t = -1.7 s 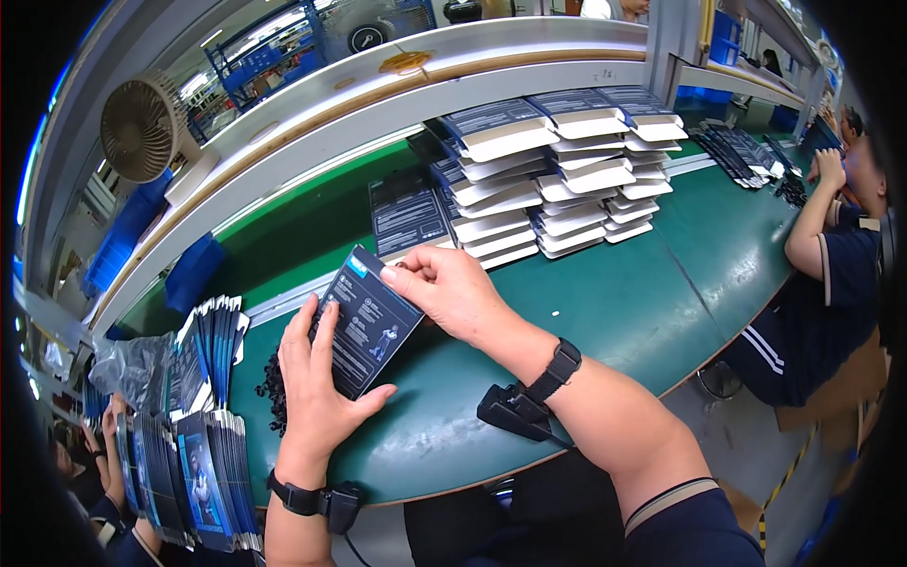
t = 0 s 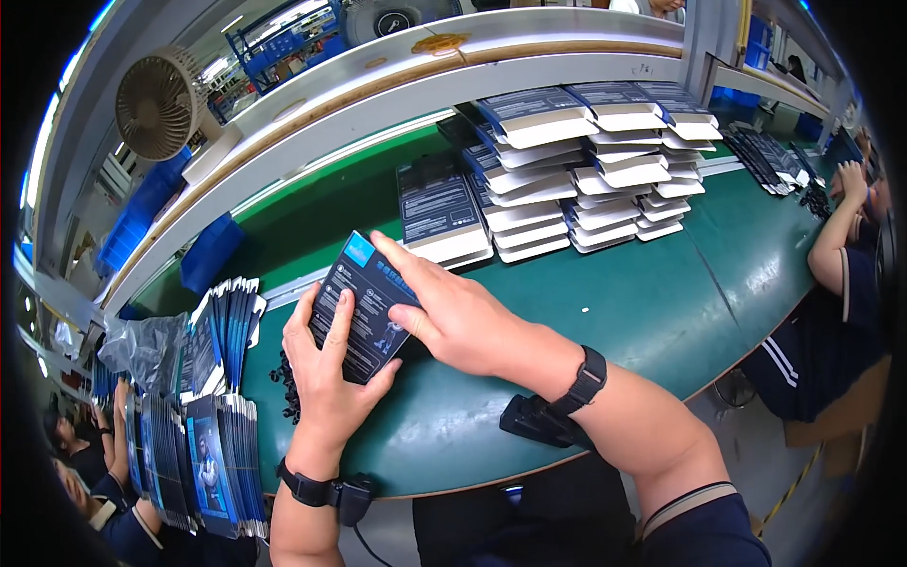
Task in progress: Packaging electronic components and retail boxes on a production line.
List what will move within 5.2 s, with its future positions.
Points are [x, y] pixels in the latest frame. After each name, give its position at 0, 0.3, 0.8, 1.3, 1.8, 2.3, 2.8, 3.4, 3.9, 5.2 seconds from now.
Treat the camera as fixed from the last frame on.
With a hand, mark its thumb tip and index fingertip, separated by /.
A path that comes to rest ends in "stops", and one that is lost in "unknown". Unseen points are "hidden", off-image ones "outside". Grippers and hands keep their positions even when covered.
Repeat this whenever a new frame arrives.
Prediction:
dark blue retail battery box: [360, 309] [374, 286] [346, 276] [405, 212] [393, 215] stops
left hand: [378, 362]/[348, 291] [303, 324]/[301, 293] [318, 315]/[306, 281] [309, 312]/[311, 282] [318, 317]/[309, 282] [355, 335]/[351, 306] [388, 353]/[381, 336] [372, 332]/[362, 320] [390, 342]/[385, 323] [239, 351]/[211, 344]
right hand: [392, 320]/[388, 231] [421, 246]/[447, 184] [375, 347]/[371, 339] [431, 243]/[417, 258] [468, 218]/[444, 242] [410, 319]/[405, 321] [408, 346]/[402, 337] [429, 302]/[440, 231] [398, 349]/[396, 338] [402, 357]/[399, 349]

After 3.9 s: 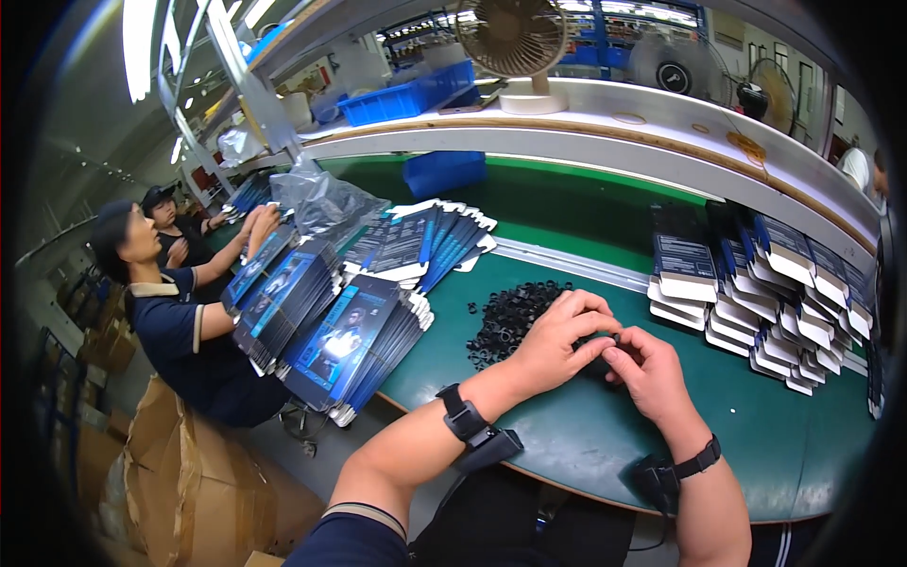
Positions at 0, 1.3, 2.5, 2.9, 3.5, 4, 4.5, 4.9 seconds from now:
dark blue retail battery box: [398, 242] [399, 237] [669, 308] [684, 340] [614, 392] [617, 398] [613, 405] [618, 406]
small black plastic clip: hidden [594, 352] [709, 280] [718, 292] [645, 367] [647, 340] stops
left hand: [604, 344]/[613, 327] [433, 262]/[407, 239] [635, 431]/[666, 395] [591, 276]/[613, 252] [613, 298]/[629, 305] [619, 306]/[630, 318] [626, 318]/[631, 330] [629, 322]/[633, 333]
right hand: [604, 352]/[604, 343] [597, 360]/[595, 353] [710, 288]/[690, 292] [724, 293]/[706, 310] [645, 376]/[643, 385] [649, 347]/[639, 342] [644, 347]/[634, 344] [642, 348]/[635, 345]

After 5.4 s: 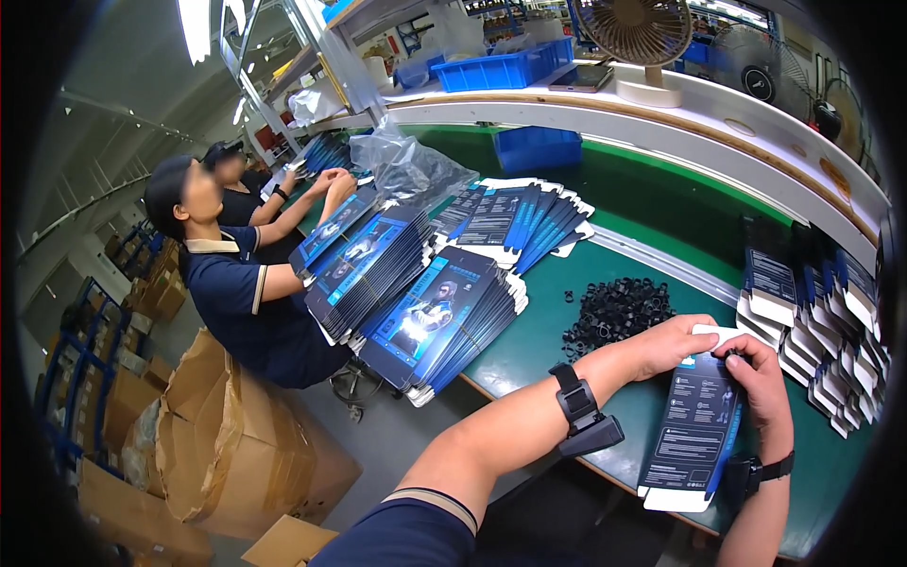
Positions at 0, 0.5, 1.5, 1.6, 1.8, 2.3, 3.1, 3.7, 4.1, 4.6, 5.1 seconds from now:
dark blue retail battery box: [694, 420] [699, 422] [697, 423] [697, 423] [696, 423] [703, 415] [719, 388] [714, 398] [693, 396] [720, 404] [724, 408]
left hand: [718, 338]/[718, 347] [720, 344]/[717, 353] [715, 348]/[714, 355] [714, 348]/[713, 354] [713, 346]/[712, 352] [713, 335]/[713, 345] [702, 330]/[705, 333] [701, 345]/[704, 341] [659, 329]/[666, 306] unknown
right hand: [726, 360]/[719, 356] [727, 362]/[722, 359] [724, 365]/[719, 361] [722, 364]/[717, 361] [723, 362]/[717, 360] [749, 333]/[738, 331] [737, 333]/[741, 314] [719, 342]/[726, 339] [699, 330]/[711, 333] [710, 337]/[719, 333] [697, 347]/[704, 354]

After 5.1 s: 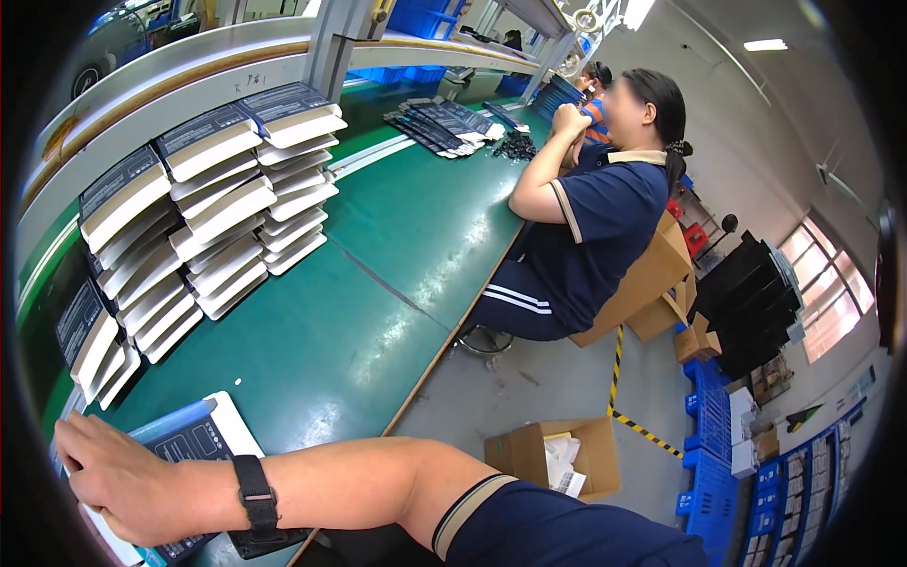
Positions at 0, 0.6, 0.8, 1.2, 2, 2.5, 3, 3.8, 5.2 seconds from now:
dark blue retail battery box: [177, 468] [157, 519] [160, 499] [159, 496] [150, 529] [149, 526] [156, 544] [148, 521] [138, 563]
small black plastic clip: hidden hidden hidden hidden [104, 508] [91, 487] hidden hidden hidden
right hand: [107, 500]/[110, 499] [127, 488]/[116, 484] [132, 480]/[121, 476] [129, 475]/[114, 473] [125, 501]/[106, 472] [117, 497]/[108, 476] [99, 509]/[89, 479] [79, 473]/[81, 478] unknown

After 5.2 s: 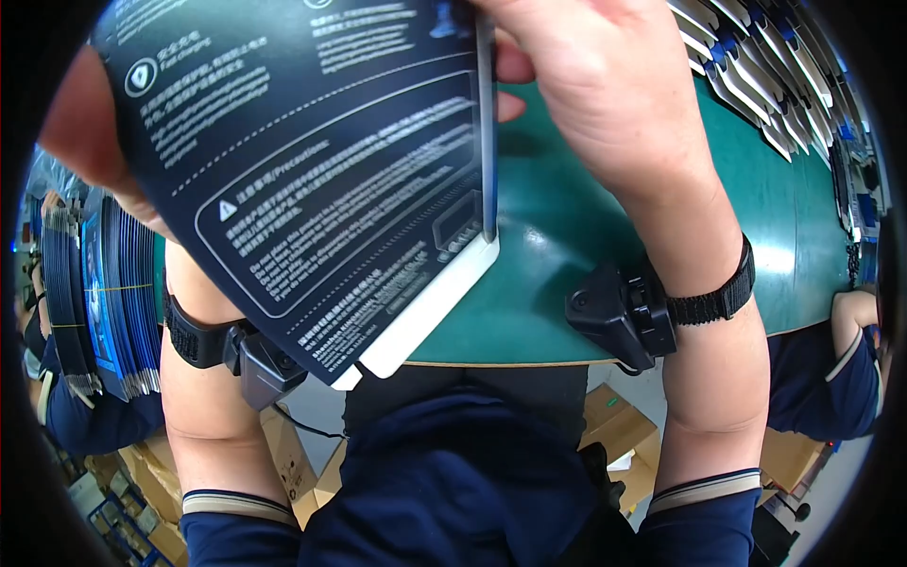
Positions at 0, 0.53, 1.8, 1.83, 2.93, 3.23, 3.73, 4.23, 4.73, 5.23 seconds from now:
dark blue retail battery box: [312, 149] [468, 81] [430, 129] [432, 128] [425, 121] [379, 81] [389, 86] [454, 129] [443, 187] [429, 172]
left hand: [97, 98]/[165, 6] outside outside outside outside outside outside outside outside [397, 15]/outside

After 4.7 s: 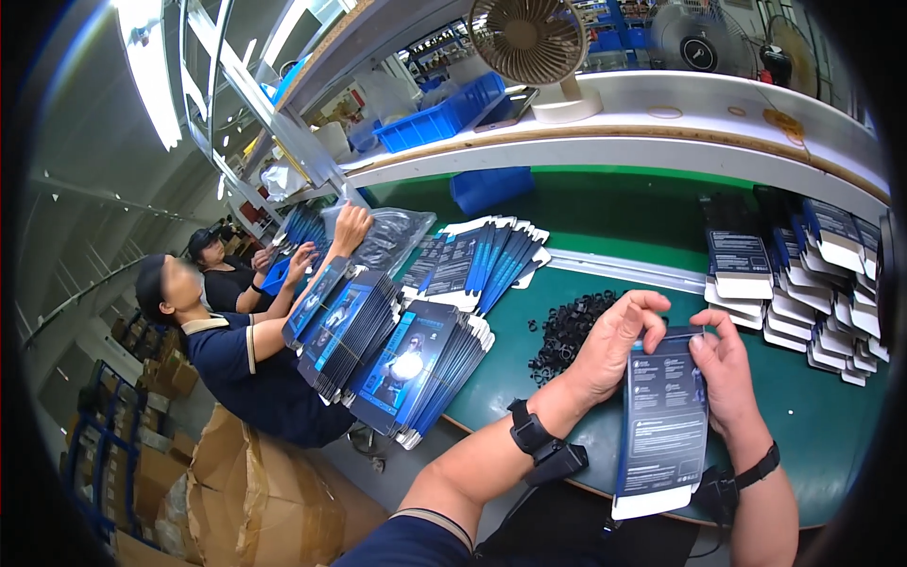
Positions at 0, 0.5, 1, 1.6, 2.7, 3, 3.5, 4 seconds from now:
dark blue retail battery box: [663, 418] [658, 411] [649, 440] [698, 326] [676, 318] [683, 328] [679, 268] [740, 261]
left hand: [636, 307]/[666, 304] [669, 336]/[676, 311] [668, 375]/[668, 384] [664, 388]/[680, 304] [648, 367]/[673, 301] [656, 349]/[653, 286] [641, 314]/[632, 264] [606, 291]/[602, 258]
right hand: [692, 338]/[692, 324] [698, 336]/[700, 327] [683, 385]/[674, 358] [737, 304]/[739, 282] [692, 335]/[724, 267] [729, 302]/[748, 259] [676, 337]/[665, 339] [739, 295]/[728, 289]

